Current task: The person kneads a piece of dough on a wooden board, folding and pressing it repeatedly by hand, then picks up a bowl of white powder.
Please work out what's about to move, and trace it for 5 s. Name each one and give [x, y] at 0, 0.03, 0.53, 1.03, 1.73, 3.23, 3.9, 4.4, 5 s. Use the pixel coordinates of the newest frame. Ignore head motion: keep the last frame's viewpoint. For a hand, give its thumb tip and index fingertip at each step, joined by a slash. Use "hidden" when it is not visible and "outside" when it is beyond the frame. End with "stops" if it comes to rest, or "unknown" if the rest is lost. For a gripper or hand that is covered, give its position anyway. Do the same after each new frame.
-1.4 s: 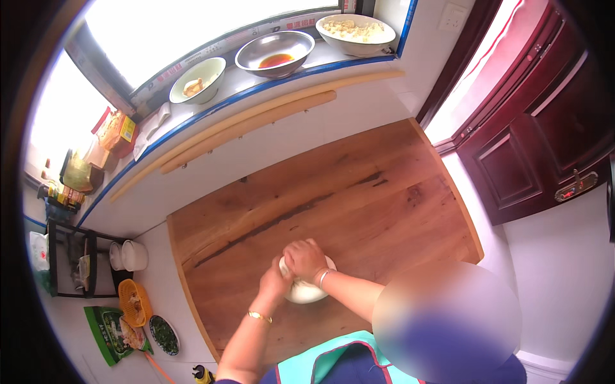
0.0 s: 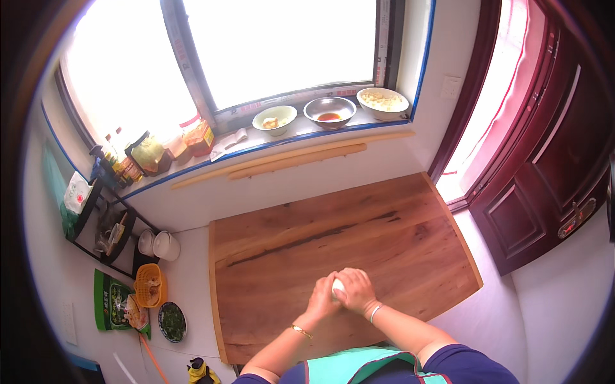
white dough: [338, 289] [340, 290] [330, 280] [329, 322] [323, 327] [349, 296] [336, 312] stops
left hand: [344, 298]/[336, 274] [344, 300]/[335, 276] [319, 270]/[310, 264] [318, 315]/[306, 302] [310, 317]/[302, 307] [347, 294]/[338, 278] [322, 311]/[314, 301] [331, 302]/[349, 289] [356, 305]/[360, 288]
right hand: [337, 287]/[339, 274] [337, 291]/[339, 278] [313, 259]/[315, 258] [307, 301]/[312, 301] [305, 308]/[306, 307] [348, 268]/[349, 274] [359, 298]/[359, 293] [331, 320]/[322, 304] [326, 304]/[319, 292]

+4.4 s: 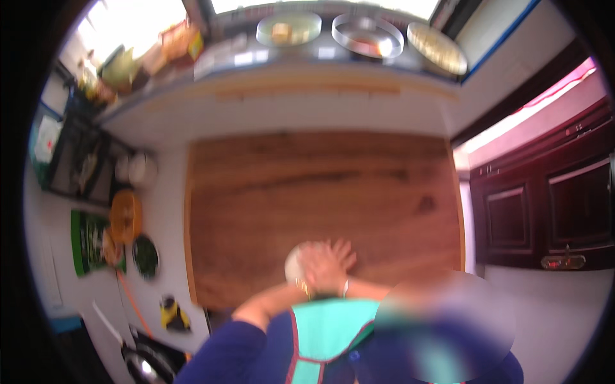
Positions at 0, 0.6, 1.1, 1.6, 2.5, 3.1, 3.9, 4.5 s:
white dough: [306, 266] [309, 268] [312, 271] [314, 270] [309, 265] [310, 268] [341, 215] [341, 215]
left hand: [309, 251]/[331, 240] [335, 259]/[343, 241] [325, 242]/[335, 226] [327, 267]/[333, 249] [342, 272]/[349, 250] [318, 259]/[310, 238] [331, 177]/[316, 165] [417, 64]/[412, 56]
right hand: [307, 279]/[300, 259] [304, 258]/[298, 243] [294, 239]/[291, 228] [286, 266]/[283, 255] [321, 250]/[321, 234] [335, 251]/[335, 249] [393, 158]/[387, 156] [453, 78]/[447, 70]

